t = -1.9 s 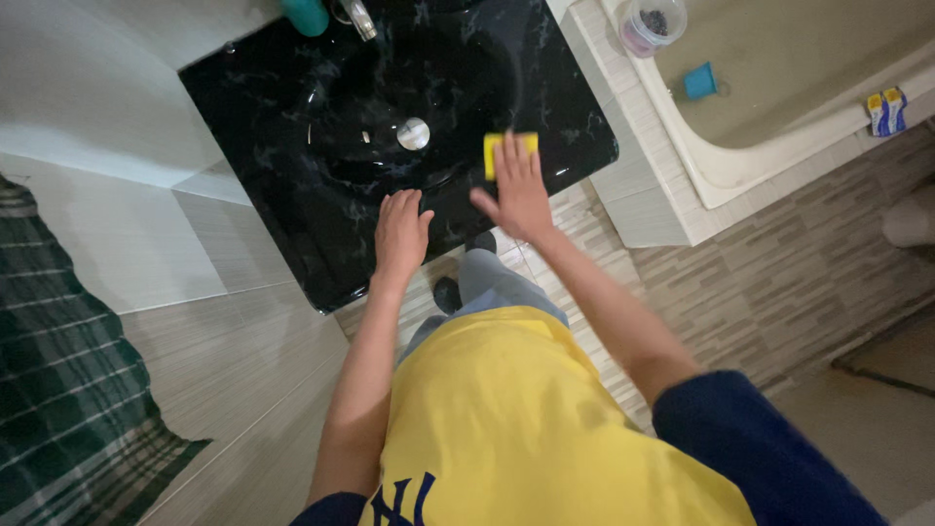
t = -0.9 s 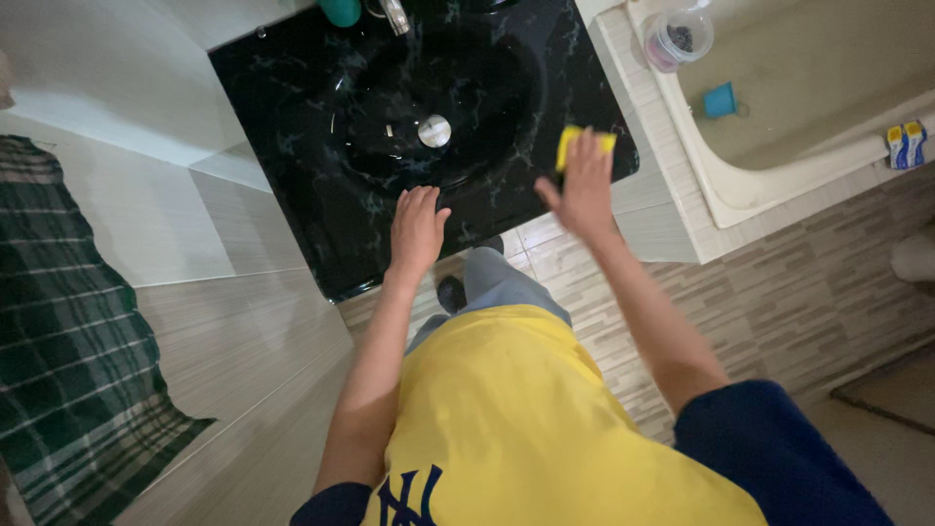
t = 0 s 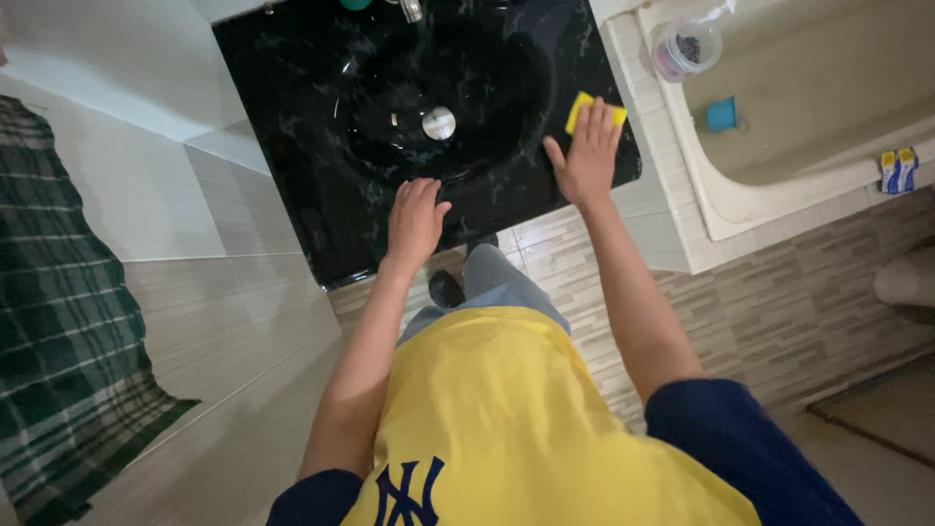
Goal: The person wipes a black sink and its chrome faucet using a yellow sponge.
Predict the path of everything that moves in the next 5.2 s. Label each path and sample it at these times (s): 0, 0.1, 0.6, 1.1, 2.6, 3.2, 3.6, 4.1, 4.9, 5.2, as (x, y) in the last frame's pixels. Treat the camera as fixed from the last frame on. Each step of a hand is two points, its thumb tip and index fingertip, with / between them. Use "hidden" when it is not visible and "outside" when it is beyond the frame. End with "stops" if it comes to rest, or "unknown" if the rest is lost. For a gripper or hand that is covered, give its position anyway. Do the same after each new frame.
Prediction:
yellow sponge: (596, 118) (575, 111) (567, 146) (535, 134) (511, 149) (446, 189) (483, 142) (498, 147) (409, 187) (371, 191)
left hand: (445, 205)/(437, 180) (445, 205)/(436, 182) (446, 204)/(437, 180) (447, 206)/(438, 183) (450, 206)/(444, 184) (406, 201)/(406, 173) (405, 200)/(403, 183) (410, 203)/(402, 188) (435, 205)/(421, 175) (433, 227)/(394, 190)
right hand: (547, 140)/(589, 102) (527, 138)/(567, 96) (525, 183)/(560, 133) (502, 177)/(522, 127) (498, 185)/(498, 162) (447, 223)/(433, 190) (473, 176)/(485, 163) (484, 183)/(493, 167) (442, 228)/(419, 206) (510, 183)/(497, 152)

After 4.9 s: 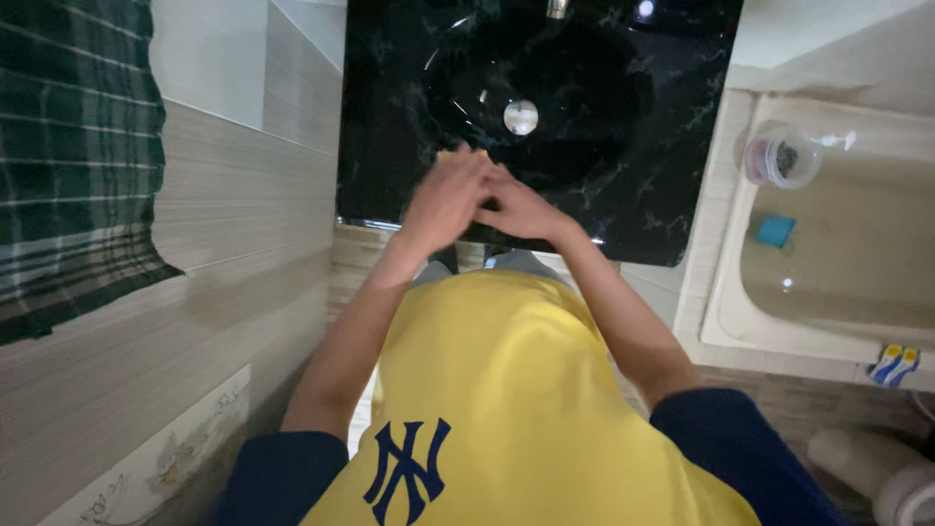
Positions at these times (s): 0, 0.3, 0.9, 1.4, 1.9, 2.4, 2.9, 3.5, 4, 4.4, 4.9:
yellow sponge: (463, 164) (424, 149) (443, 157) (450, 104) (438, 55) (440, 75) (466, 127) (479, 148) (464, 90) (396, 106) (389, 147)
left hand: (480, 193)/(480, 158) (466, 212)/(446, 158) (485, 208)/(464, 155) (492, 146)/(460, 110) (464, 118)/(453, 65) (468, 134)/(454, 85) (495, 159)/(471, 148) (510, 174)/(476, 168) (491, 136)/(475, 89) (440, 158)/(413, 106) (429, 203)/(404, 148)
right hand: (474, 217)/(463, 186) (558, 206)/(561, 171) (531, 191)/(537, 144) (529, 193)/(531, 154) (536, 188)/(539, 153) (543, 184)/(547, 152) (545, 184)/(551, 151) (544, 185)/(547, 152) (541, 187)/(542, 156) (507, 191)/(506, 159) (462, 196)/(458, 144)

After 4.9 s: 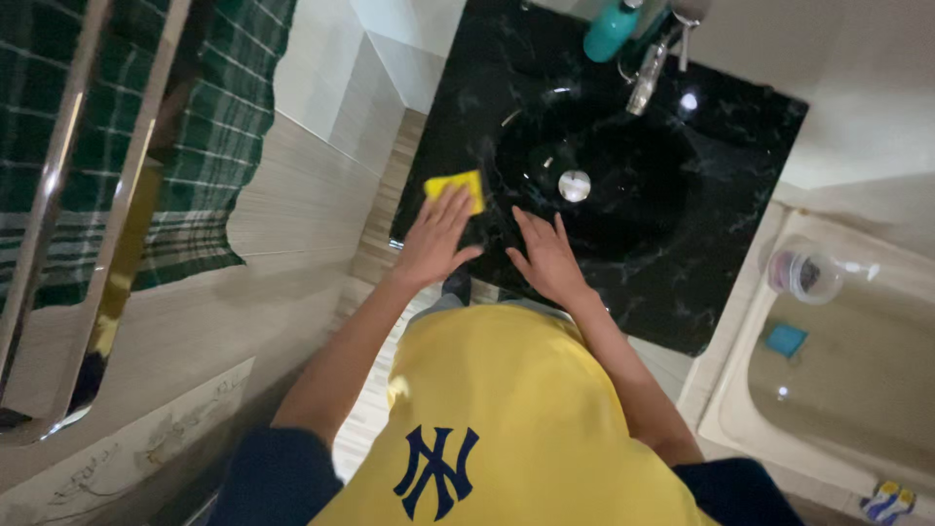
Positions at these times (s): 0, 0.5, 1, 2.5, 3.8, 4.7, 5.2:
yellow sponge: (454, 194) (471, 159) (409, 177) (459, 180) (423, 156) (460, 143) (478, 176)
left hand: (478, 252)/(467, 198) (503, 216)/(484, 160) (455, 227)/(424, 175) (493, 238)/(475, 182) (467, 202)/(438, 154) (497, 193)/(476, 145) (460, 190)/(457, 152)
right hand: (510, 252)/(518, 207) (513, 253)/(519, 208) (513, 250)/(520, 209) (526, 243)/(536, 204) (524, 247)/(533, 209) (535, 243)/(540, 209) (475, 212)/(481, 176)

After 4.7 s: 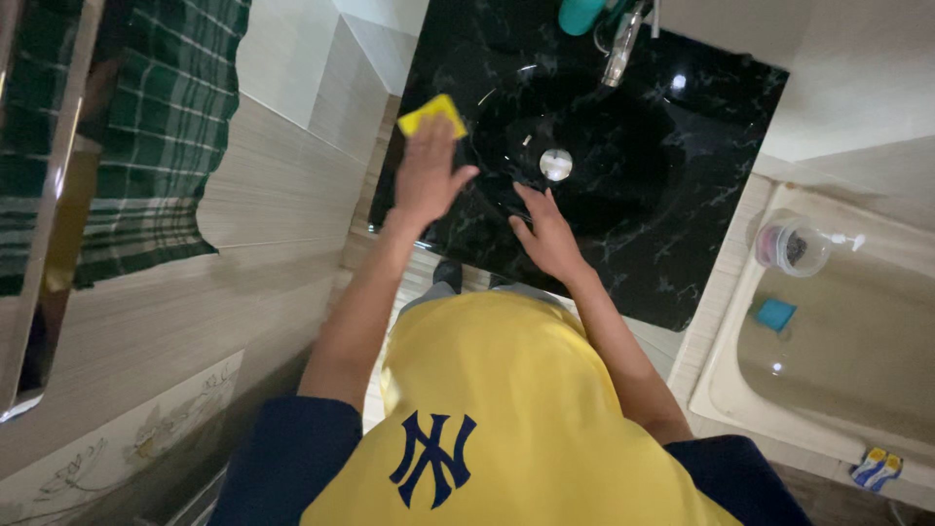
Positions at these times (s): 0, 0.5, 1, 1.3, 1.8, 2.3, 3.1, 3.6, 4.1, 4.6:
yellow sponge: (432, 123) (454, 156) (554, 53) (565, 76) (562, 102) (552, 102) (464, 125) (478, 112) (566, 95) (554, 92)
left hand: (474, 172)/(448, 124) (436, 171)/(430, 132) (427, 141)/(419, 107) stops
right hand: (515, 221)/(518, 185) (453, 193)/(457, 156) (500, 92)/(548, 57) (515, 99)/(555, 77) (515, 122)/(555, 96) (500, 125)/(543, 100) (445, 161)/(471, 126) (444, 145)/(467, 112) (515, 137)/(555, 97) (508, 138)/(543, 93)

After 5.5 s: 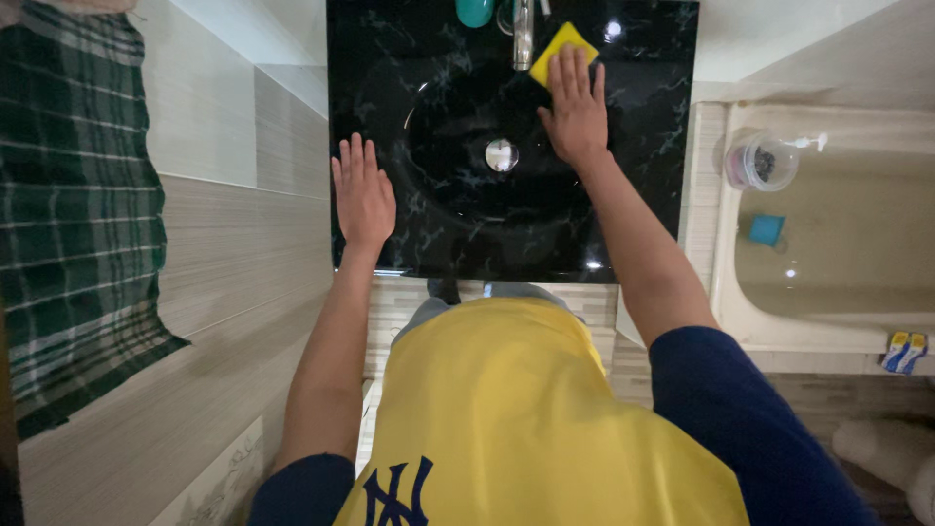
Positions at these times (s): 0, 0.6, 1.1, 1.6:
yellow sponge: (562, 57) (534, 155) (470, 141) (524, 179)
right hand: (544, 107)/(559, 54) (516, 193)/(523, 156) (444, 171)/(466, 136) (513, 201)/(515, 181)

